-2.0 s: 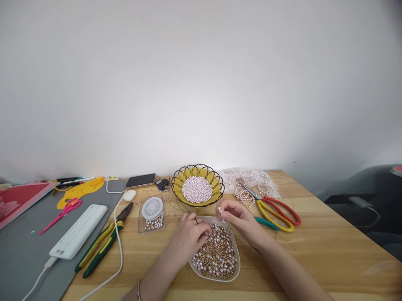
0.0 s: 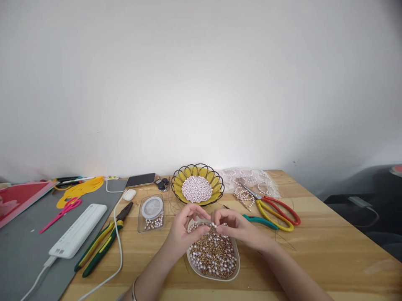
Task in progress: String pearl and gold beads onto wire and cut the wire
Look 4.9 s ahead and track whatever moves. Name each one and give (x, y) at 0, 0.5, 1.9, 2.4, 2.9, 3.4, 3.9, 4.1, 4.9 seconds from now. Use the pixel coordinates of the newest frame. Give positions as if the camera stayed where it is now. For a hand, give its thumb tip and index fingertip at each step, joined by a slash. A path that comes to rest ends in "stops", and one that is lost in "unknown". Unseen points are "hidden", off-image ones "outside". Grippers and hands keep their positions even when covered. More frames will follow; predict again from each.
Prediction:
wire strung with pearl and gold beads: (215, 226) (219, 214) (217, 226) (217, 226) (217, 226) (216, 226) (215, 226) (214, 224) (218, 213)
left hand: (209, 225)/(204, 217) (209, 238)/(213, 237) (205, 218)/(203, 215) (204, 218)/(204, 216) (202, 218)/(208, 216) (203, 219)/(202, 213) (205, 220)/(205, 220) (200, 214)/(202, 205) (207, 236)/(213, 230)
right hand: (215, 230)/(220, 232) (219, 213)/(222, 218) (217, 230)/(223, 231) (215, 230)/(224, 231) (214, 232)/(224, 230) (214, 232)/(224, 230) (213, 231)/(221, 230) (213, 228)/(219, 229) (218, 215)/(221, 218)

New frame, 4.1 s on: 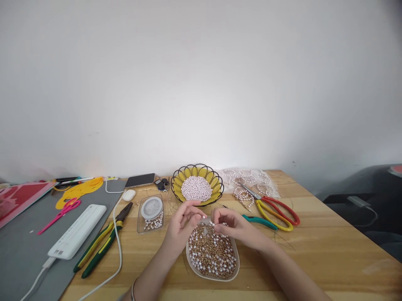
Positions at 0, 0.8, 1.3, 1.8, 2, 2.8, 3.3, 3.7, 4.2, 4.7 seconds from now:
wire strung with pearl and gold beads: (214, 224) (217, 213) (217, 214) (217, 213) (217, 214) (216, 213) (216, 213) (216, 216) (216, 224) (216, 227)
left hand: (200, 214)/(201, 205) (206, 237)/(212, 230) (209, 236)/(211, 240) (208, 244)/(210, 237) (207, 243)/(207, 242) (205, 237)/(206, 235) (208, 242)/(206, 241) (211, 227)/(208, 231) (200, 213)/(201, 215) (202, 213)/(202, 215)
right hand: (212, 228)/(219, 229) (218, 215)/(220, 218) (217, 216)/(219, 219) (217, 215)/(219, 218) (217, 215)/(219, 218) (217, 215)/(220, 219) (216, 215)/(220, 218) (216, 220)/(219, 222) (215, 229)/(221, 229) (215, 232)/(223, 232)

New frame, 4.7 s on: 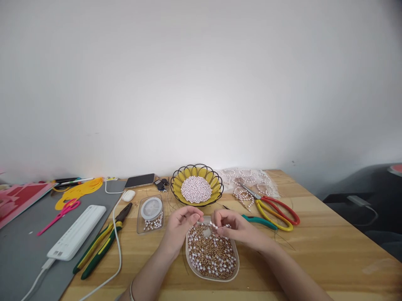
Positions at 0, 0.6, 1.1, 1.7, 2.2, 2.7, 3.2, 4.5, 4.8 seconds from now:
wire strung with pearl and gold beads: (216, 227) (215, 227) (214, 221) (217, 210) (217, 209) (217, 209) (217, 209) (217, 228) (217, 228)
left hand: (202, 213)/(202, 215) (205, 216)/(203, 218) (201, 213)/(207, 215) (211, 252)/(208, 247) (210, 243)/(212, 239) (213, 270)/(216, 257) (216, 261)/(215, 262) (205, 220)/(200, 218) (206, 221)/(202, 219)
right hand: (215, 232)/(222, 232) (214, 233)/(221, 232) (215, 224)/(218, 226) (217, 213)/(220, 216) (217, 212)/(220, 216) (216, 212)/(220, 216) (217, 212)/(220, 216) (216, 235)/(223, 233) (215, 235)/(223, 233)

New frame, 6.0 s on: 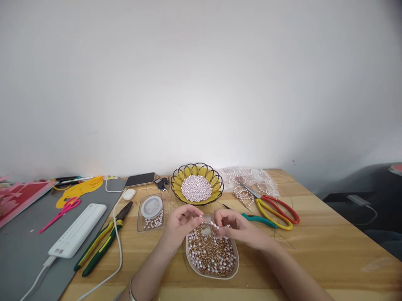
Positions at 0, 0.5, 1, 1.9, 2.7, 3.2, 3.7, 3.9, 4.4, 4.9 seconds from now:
wire strung with pearl and gold beads: (217, 227) (215, 226) (215, 224) (214, 215) (215, 209) stops
left hand: (206, 218)/(201, 217) (207, 223)/(204, 220) (204, 220)/(204, 219) (174, 195)/(180, 192) (174, 199)/(177, 210) (205, 231)/(195, 242) (209, 264)/(206, 250) (208, 265)/(207, 255) (206, 253)/(206, 252) (207, 240)/(208, 240)
right hand: (215, 233)/(223, 231) (214, 233)/(221, 232) (214, 231)/(223, 230) (215, 219)/(219, 222) (216, 213)/(219, 218) (217, 210)/(220, 214) (217, 210)/(220, 215) stops

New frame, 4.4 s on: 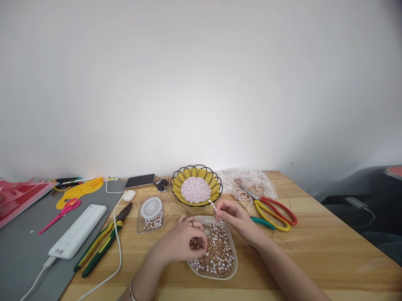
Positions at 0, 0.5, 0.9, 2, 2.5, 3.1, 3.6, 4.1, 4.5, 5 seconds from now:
wire strung with pearl and gold beads: (215, 208) (215, 211) (215, 222) (214, 229) (214, 230) (214, 230) (214, 230) (214, 230) (214, 229) (220, 247)
left hand: (205, 254)/(205, 253) (206, 241)/(207, 241) (203, 226)/(205, 227) (201, 224)/(204, 221) (202, 224)/(204, 221) (203, 225)/(205, 222) (203, 224)/(205, 222) (203, 227)/(206, 224) (201, 221)/(203, 220) (204, 230)/(206, 230)
right hand: (215, 211)/(219, 216) (215, 214)/(219, 218) (215, 228)/(220, 229) (214, 235)/(219, 235) (215, 237)/(220, 236) (214, 237)/(219, 235) (214, 237)/(220, 236) (214, 235)/(219, 234) (216, 232)/(221, 237) (219, 249)/(224, 254)

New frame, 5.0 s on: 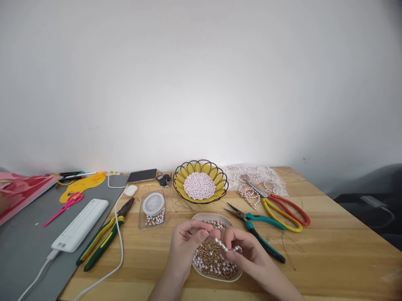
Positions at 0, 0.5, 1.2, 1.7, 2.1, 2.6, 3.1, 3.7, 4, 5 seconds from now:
left hand: (208, 230)/(210, 229) (207, 235)/(207, 232) (210, 236)/(212, 233) (210, 235)/(211, 233) (212, 234)/(213, 234) (211, 236)/(212, 235) (211, 234)/(212, 234) (213, 236)/(215, 236) (218, 240)/(218, 238) (165, 254)/(159, 262)
right hand: (224, 251)/(229, 255) (224, 252)/(231, 256) (226, 250)/(231, 254) (225, 250)/(231, 255) (224, 250)/(230, 255) (227, 251)/(231, 257) (226, 251)/(231, 257) (225, 252)/(230, 257) (224, 251)/(229, 256) (230, 243)/(234, 252)

